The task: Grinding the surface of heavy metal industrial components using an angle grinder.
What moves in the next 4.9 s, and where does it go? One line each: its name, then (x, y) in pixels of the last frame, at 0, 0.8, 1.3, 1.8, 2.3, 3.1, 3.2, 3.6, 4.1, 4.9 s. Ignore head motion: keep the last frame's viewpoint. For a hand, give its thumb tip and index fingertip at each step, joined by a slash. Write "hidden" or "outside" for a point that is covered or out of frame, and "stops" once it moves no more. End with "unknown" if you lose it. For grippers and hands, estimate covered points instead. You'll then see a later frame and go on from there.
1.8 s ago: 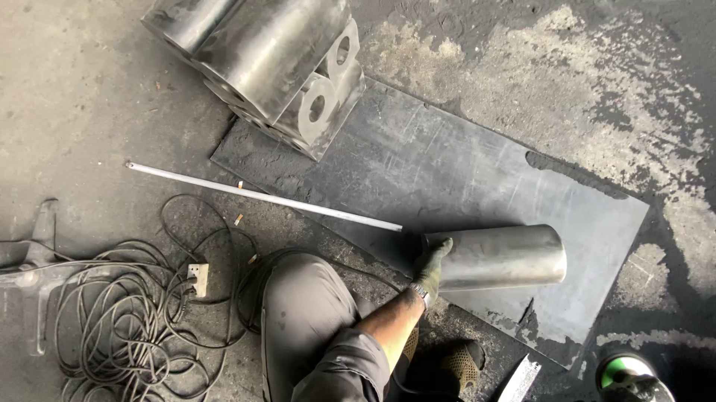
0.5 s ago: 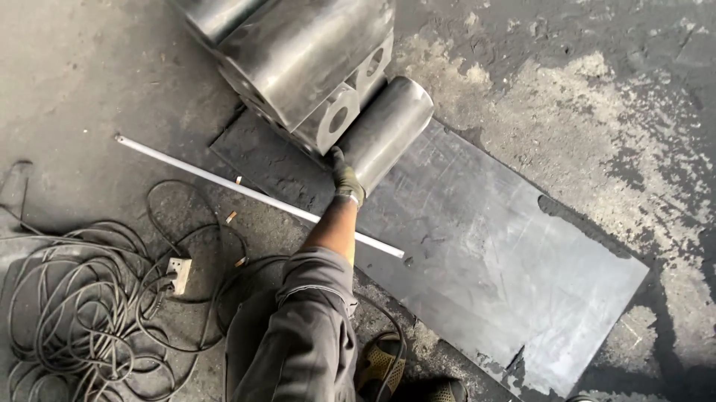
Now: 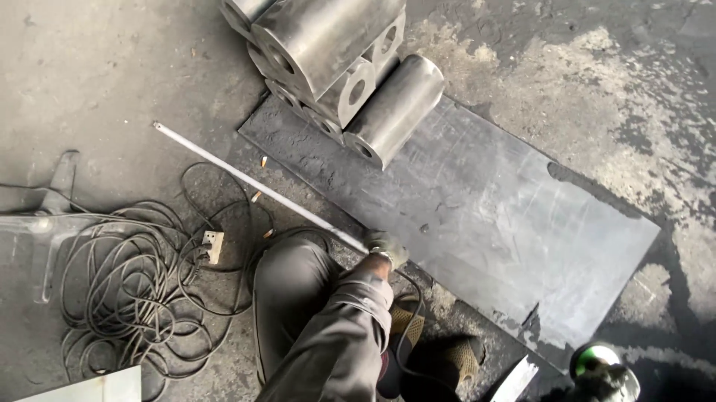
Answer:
teal angle grinder with green disc: hidden outside (682, 386) (527, 226) (565, 270) (657, 367) (643, 367) (663, 364) (647, 351) (624, 337)
dull gray metal block with bore: hidden outside outside outside outside outside outside outside outside (658, 387)
left hand: (397, 252)/(391, 243) outside outside/(650, 398) (534, 225)/(537, 229) (540, 301)/(542, 280) outside/(618, 391) outside/(612, 391) outside (635, 399)/(618, 389) (613, 388)/(593, 376)

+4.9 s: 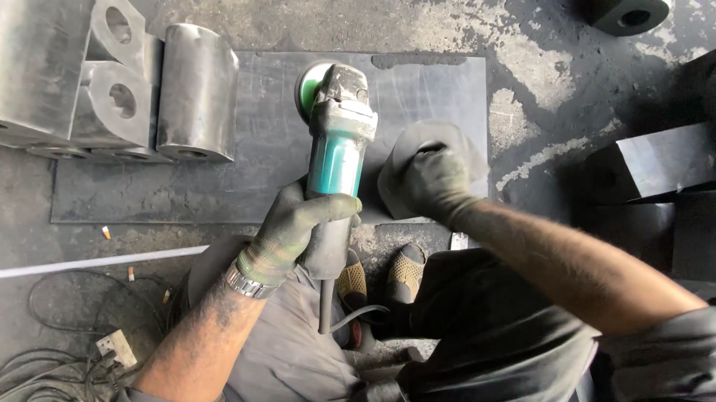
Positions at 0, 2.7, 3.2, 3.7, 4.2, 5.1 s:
teal angle grinder with green disc: (337, 162) (454, 289) (461, 298) (509, 305) (425, 295) (411, 287)
dull gray metal block with bore: (431, 170) (409, 188) (409, 188) (409, 188) (406, 193) (404, 199)
left hand: (350, 205)/(353, 207) outside/(453, 361) (476, 347)/(454, 327) (482, 257)/(437, 280) (395, 164)/(394, 149) (393, 172)/(390, 155)
right hand: (400, 179)/(431, 186) (450, 301)/(441, 292) (458, 311)/(446, 301) (520, 310)/(505, 298) (419, 311)/(415, 300) (411, 300)/(409, 290)

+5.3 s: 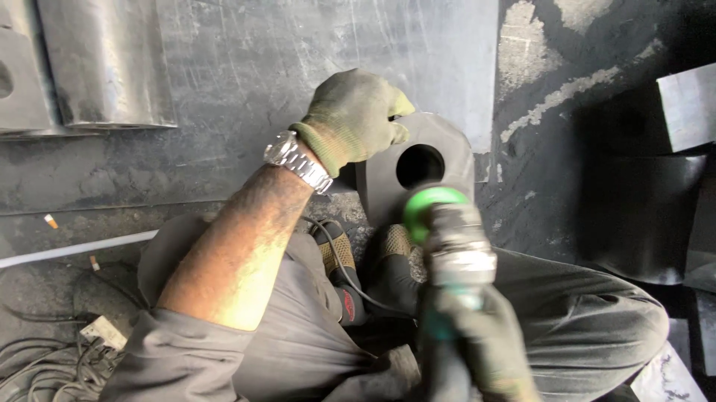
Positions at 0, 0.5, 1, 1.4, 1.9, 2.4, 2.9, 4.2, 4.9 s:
teal angle grinder with green disc: (456, 285) (464, 279) (477, 279) (457, 305) (439, 297) (438, 287) (453, 295) (433, 279) (441, 277)
left hand: (407, 135)/(407, 112) (406, 135)/(407, 113) (407, 135)/(408, 113) (408, 136)/(406, 121) (404, 136)/(402, 113) (400, 127)/(407, 117) (397, 120)/(390, 131) (393, 112)/(410, 114) (397, 112)/(413, 116)
right hand: (437, 307)/(434, 290) (448, 299)/(444, 283) (475, 294)/(469, 279) (456, 323)/(455, 303) (437, 318)/(435, 295) (432, 305)/(432, 282) (450, 319)/(444, 301) (422, 299)/(419, 280) (440, 302)/(441, 283)

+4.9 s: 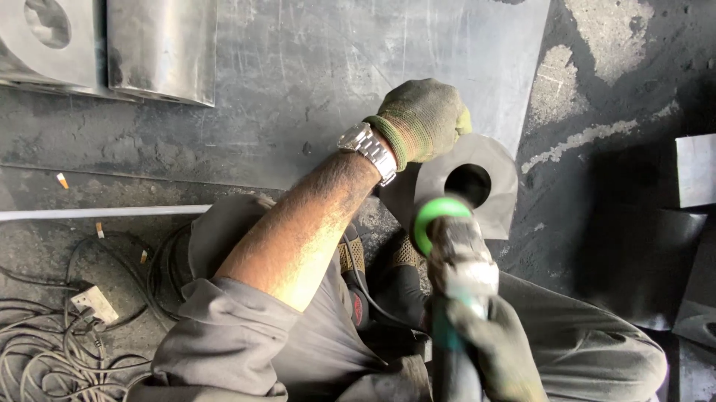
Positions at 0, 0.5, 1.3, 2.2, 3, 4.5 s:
teal angle grinder with green disc: (461, 293) (450, 319) (491, 302) (432, 317) (532, 336) (471, 324)
left hand: (449, 128)/(462, 134) (440, 126)/(445, 144) (452, 131)/(459, 130) (448, 134)/(456, 131) (446, 129)/(453, 123) (443, 126)/(448, 138)
right hand: (460, 317)/(458, 299) (452, 350)/(442, 328) (478, 313)/(470, 300) (426, 345)/(422, 311) (526, 350)/(516, 335) (462, 346)/(456, 317)

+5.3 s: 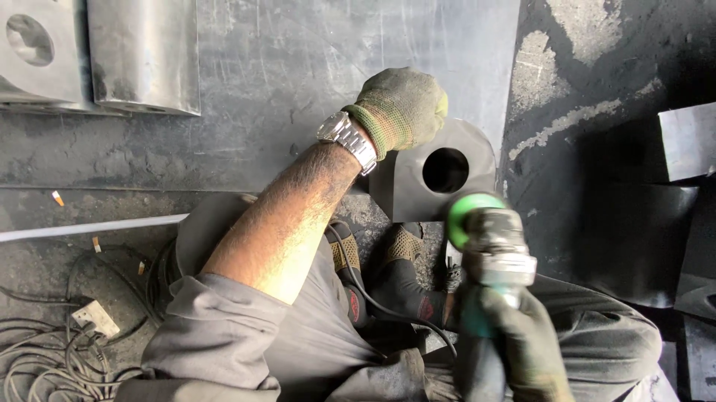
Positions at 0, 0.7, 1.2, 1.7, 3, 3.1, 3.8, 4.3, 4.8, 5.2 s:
teal angle grinder with green disc: (492, 287) (524, 314) (448, 333) (493, 311) (475, 319) (487, 312) (456, 304) (478, 306) (487, 300) (494, 272)
dull gray metal block with bore: (440, 172) (437, 168) (422, 183) (419, 186) (427, 190) (427, 191) (424, 191) stops
left hand: (433, 118)/(431, 121) (421, 142)/(434, 118) (436, 143)/(473, 157) (429, 155)/(476, 162) (431, 171)/(455, 140) (403, 152)/(409, 141) (409, 155)/(433, 135) (411, 151)/(436, 133) (408, 153)/(435, 132) (409, 157)/(433, 137)
right hand: (493, 295)/(484, 285) (523, 342)/(513, 323) (440, 366)/(435, 323) (489, 337)/(485, 315) (463, 339)/(459, 314) (482, 332)/(471, 315) (447, 338)/(443, 308) (469, 338)/(463, 318) (483, 330)/(474, 307) (483, 281)/(476, 269)

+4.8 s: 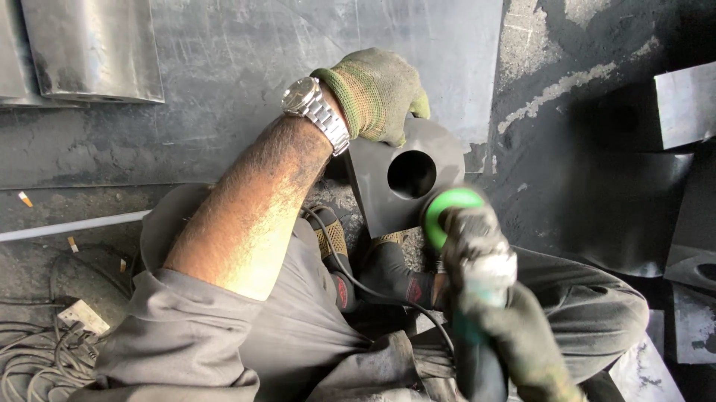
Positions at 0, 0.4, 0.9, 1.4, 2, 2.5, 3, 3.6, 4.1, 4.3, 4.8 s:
teal angle grinder with green disc: (479, 285) (485, 256) (486, 248) (484, 257) (490, 280) (513, 275) (493, 298) (442, 303) (436, 303) (446, 297) (453, 274)
dull gray metal block with bore: (407, 176) (407, 176) (407, 176) (409, 177) (412, 173) (414, 172) (404, 154) (393, 158) (395, 158) stops
left hand: (391, 139)/(419, 115) (393, 143)/(417, 121) (396, 142)/(419, 123) (395, 143)/(421, 121) (397, 137)/(425, 112) (404, 172)/(362, 132) (402, 137)/(418, 90) (398, 148)/(451, 81) (400, 154)/(449, 79) (368, 143)/(403, 93) (366, 134)/(406, 88)
right hand: (476, 315)/(466, 292) (474, 266)/(467, 254) (477, 257)/(467, 249) (476, 269)/(468, 258) (482, 292)/(472, 281) (516, 285)/(500, 285) (492, 319)/(479, 293) (431, 327)/(430, 298) (424, 329)/(425, 298) (440, 323)/(437, 296) (448, 299)/(443, 281)

